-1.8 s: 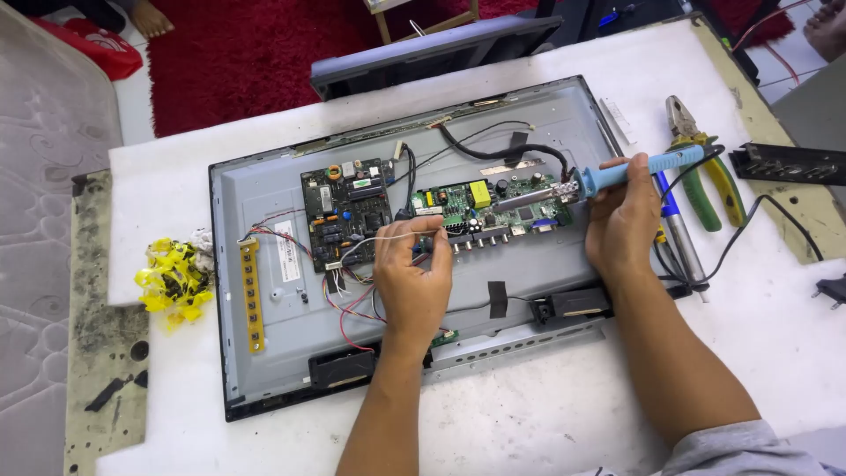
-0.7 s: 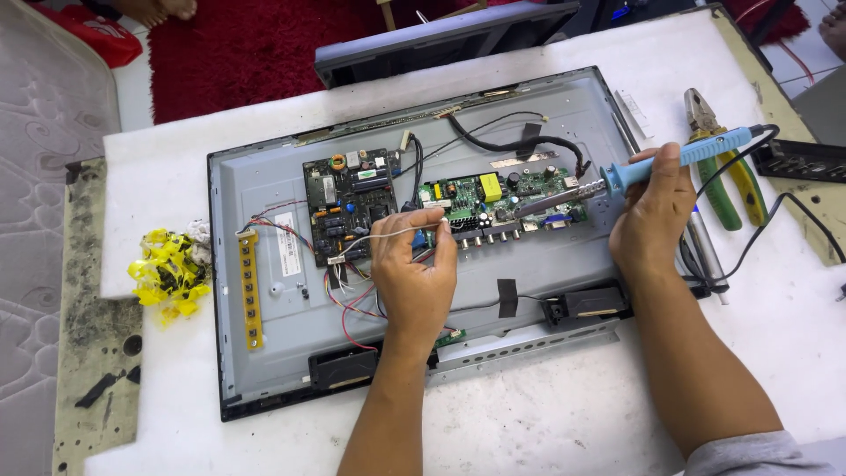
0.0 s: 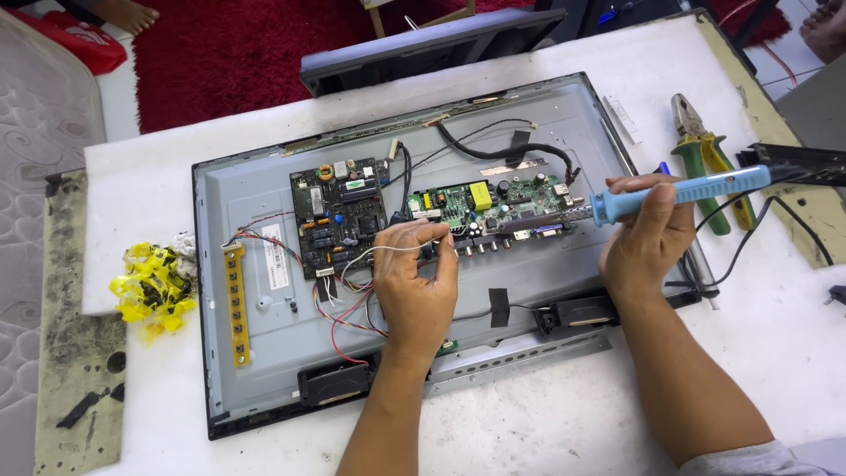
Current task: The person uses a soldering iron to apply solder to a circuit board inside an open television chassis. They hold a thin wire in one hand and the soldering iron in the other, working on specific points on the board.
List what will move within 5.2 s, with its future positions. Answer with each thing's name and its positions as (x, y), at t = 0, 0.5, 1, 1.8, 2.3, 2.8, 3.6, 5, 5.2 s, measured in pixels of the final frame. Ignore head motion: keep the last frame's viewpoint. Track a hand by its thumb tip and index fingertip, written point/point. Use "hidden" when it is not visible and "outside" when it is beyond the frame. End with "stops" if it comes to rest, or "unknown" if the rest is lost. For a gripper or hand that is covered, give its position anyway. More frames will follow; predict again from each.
light blue soldering iron: (637, 201) (622, 193) (616, 199) (584, 221) (572, 200) (542, 160) (543, 196) (543, 219) (554, 216)
thin silver solder wire: (389, 247) (392, 254) (386, 256) (366, 256) (384, 191) (376, 184) (379, 198) stops
left hand: (445, 236)/(447, 229) (446, 235)/(451, 224) (438, 238)/(443, 224) (425, 239)/(425, 229) (429, 202)/(439, 192) (426, 194)/(426, 193) (429, 209)/(434, 202) stops
right hand: (669, 191)/(632, 191) (653, 185)/(621, 183) (607, 180)/(604, 186) (569, 218)/(576, 208) (535, 206)/(551, 189) (504, 166)/(518, 157) (504, 201)/(520, 186) (501, 222)/(522, 206) (509, 218)/(531, 204)

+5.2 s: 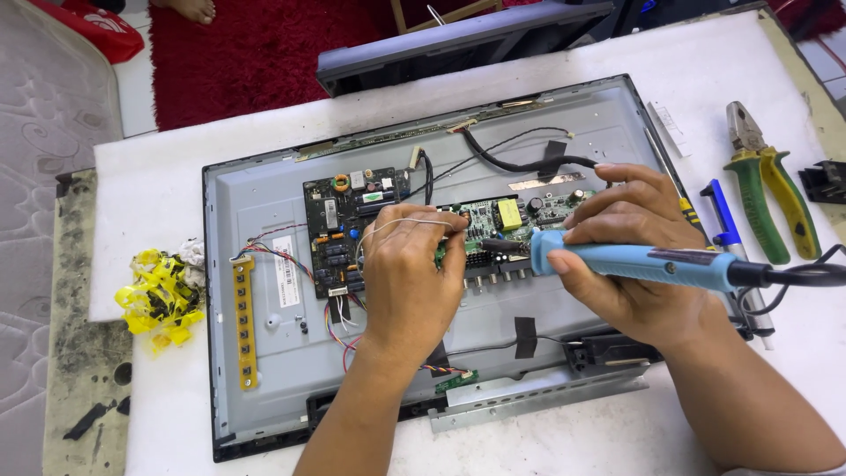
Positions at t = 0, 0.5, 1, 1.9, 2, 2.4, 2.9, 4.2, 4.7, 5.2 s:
light blue soldering iron: (603, 258) (589, 270) (599, 248) (594, 256) (602, 255) (593, 259) (595, 263) (629, 247) (610, 252) (607, 254)
left hand: (457, 235)/(463, 228) (457, 233)/(464, 229) (460, 237)/(466, 231) (459, 237)/(465, 231) (461, 238)/(465, 232) (461, 238)/(464, 232) (461, 237)/(465, 231) (462, 244)/(468, 246) (465, 251)/(472, 252) (463, 244)/(468, 240)
right hand: (548, 256)/(575, 241) (536, 265)/(561, 252) (549, 243)/(572, 232) (545, 252)/(568, 239) (552, 249)/(575, 239) (542, 255)/(567, 239) (544, 263)/(567, 242) (574, 225)/(607, 234) (556, 232)/(591, 237) (552, 234)/(587, 237)

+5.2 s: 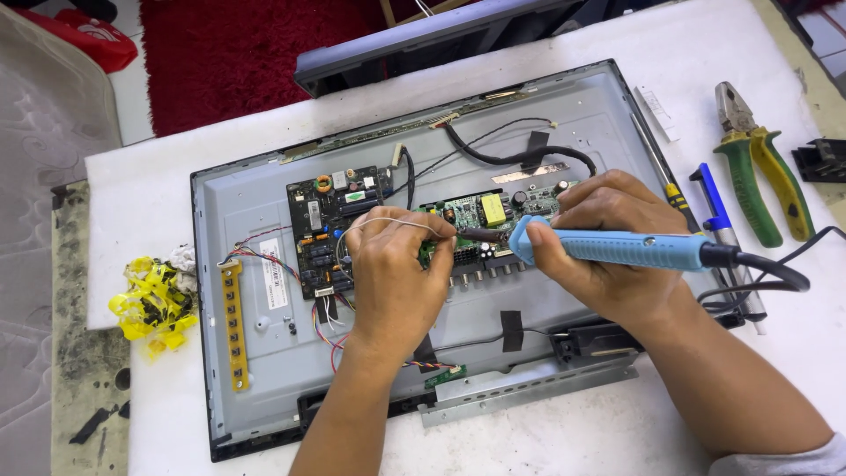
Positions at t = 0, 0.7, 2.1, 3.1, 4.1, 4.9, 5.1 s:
light blue soldering iron: (582, 245) (571, 260) (579, 258) (588, 255) (603, 236) (588, 243) (578, 253)
thin silver solder wire: (385, 219) (384, 219) (381, 218) (360, 215) (382, 219) (395, 228) (395, 228)
left hand: (445, 239)/(449, 235) (446, 238)/(449, 235) (450, 247)/(452, 240) (413, 232)/(414, 231) (440, 245)/(440, 243) (455, 233)/(458, 234) (455, 232)/(456, 235)
right hand: (526, 227)/(562, 228) (517, 239)/(555, 242) (525, 238)/(564, 244) (531, 232)/(568, 241) (552, 213)/(579, 217) (535, 222)/(568, 227) (524, 233)/(561, 234)

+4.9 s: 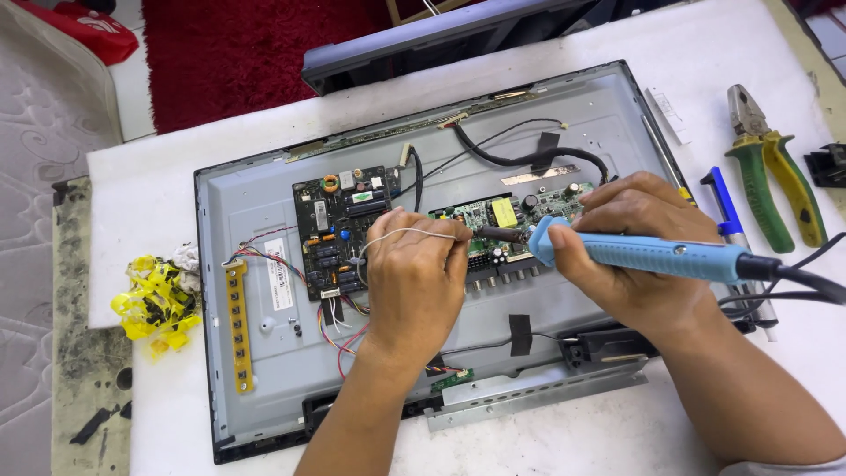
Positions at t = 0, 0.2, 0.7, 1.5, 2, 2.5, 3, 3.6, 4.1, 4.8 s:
light blue soldering iron: (603, 249) (594, 258) (598, 263) (610, 264) (597, 259) (597, 262) (607, 254) (608, 226) (605, 240) (603, 249)
right hand: (549, 226)/(583, 232) (538, 238)/(575, 239) (541, 240)/(577, 242) (552, 240)/(590, 246) (542, 238)/(579, 242) (542, 241)/(577, 247) (551, 231)/(586, 239) (558, 204)/(594, 212) (554, 217)/(586, 222) (548, 229)/(581, 237)

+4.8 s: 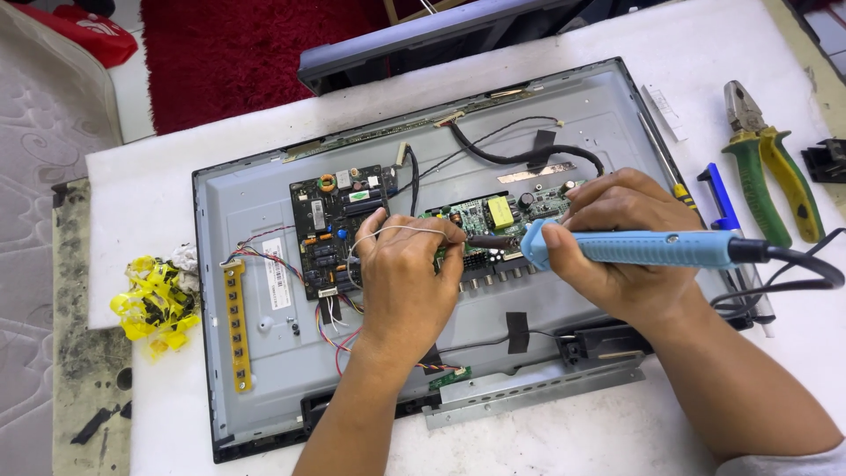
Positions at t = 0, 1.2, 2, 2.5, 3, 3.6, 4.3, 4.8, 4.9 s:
light blue soldering iron: (596, 246) (597, 248) (595, 260) (595, 257) (594, 263) (589, 263) (595, 257) (583, 266) (580, 263)
right hand: (542, 226)/(574, 234) (544, 225)/(580, 230) (541, 236)/(577, 241) (539, 233)/(577, 237) (537, 242)/(572, 242) (531, 239)/(570, 243) (539, 236)/(573, 237) (528, 245)/(564, 246) (526, 242)/(560, 241)

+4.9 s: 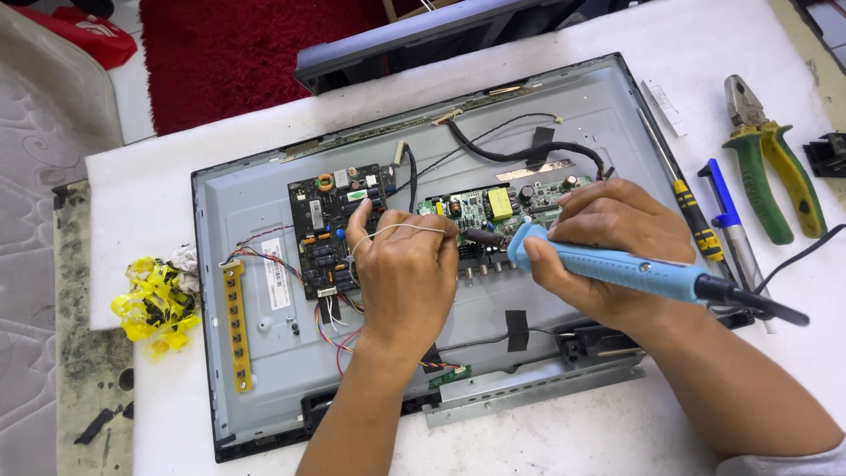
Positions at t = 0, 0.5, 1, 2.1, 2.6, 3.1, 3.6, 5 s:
light blue soldering iron: (578, 260) (588, 247) (625, 229) (566, 223) (578, 215) (538, 160) (584, 151) (625, 116)
thin silver solder wire: (393, 225) (388, 225) (374, 224) (372, 225) (371, 224) (376, 226) (382, 225) (384, 229)
left hand: (447, 231)/(453, 237) (447, 239)/(454, 240) (439, 227)/(443, 232) (431, 223)/(437, 228) (431, 223)/(439, 228) (436, 228)/(441, 231) (439, 229)/(444, 231) (442, 236)/(450, 234)
right hand: (523, 240)/(558, 239) (534, 226)/(567, 228) (572, 203)/(602, 205) (510, 226)/(544, 201) (524, 217)/(557, 198) (485, 163)/(528, 155) (527, 136)/(557, 149) (586, 93)/(596, 112)

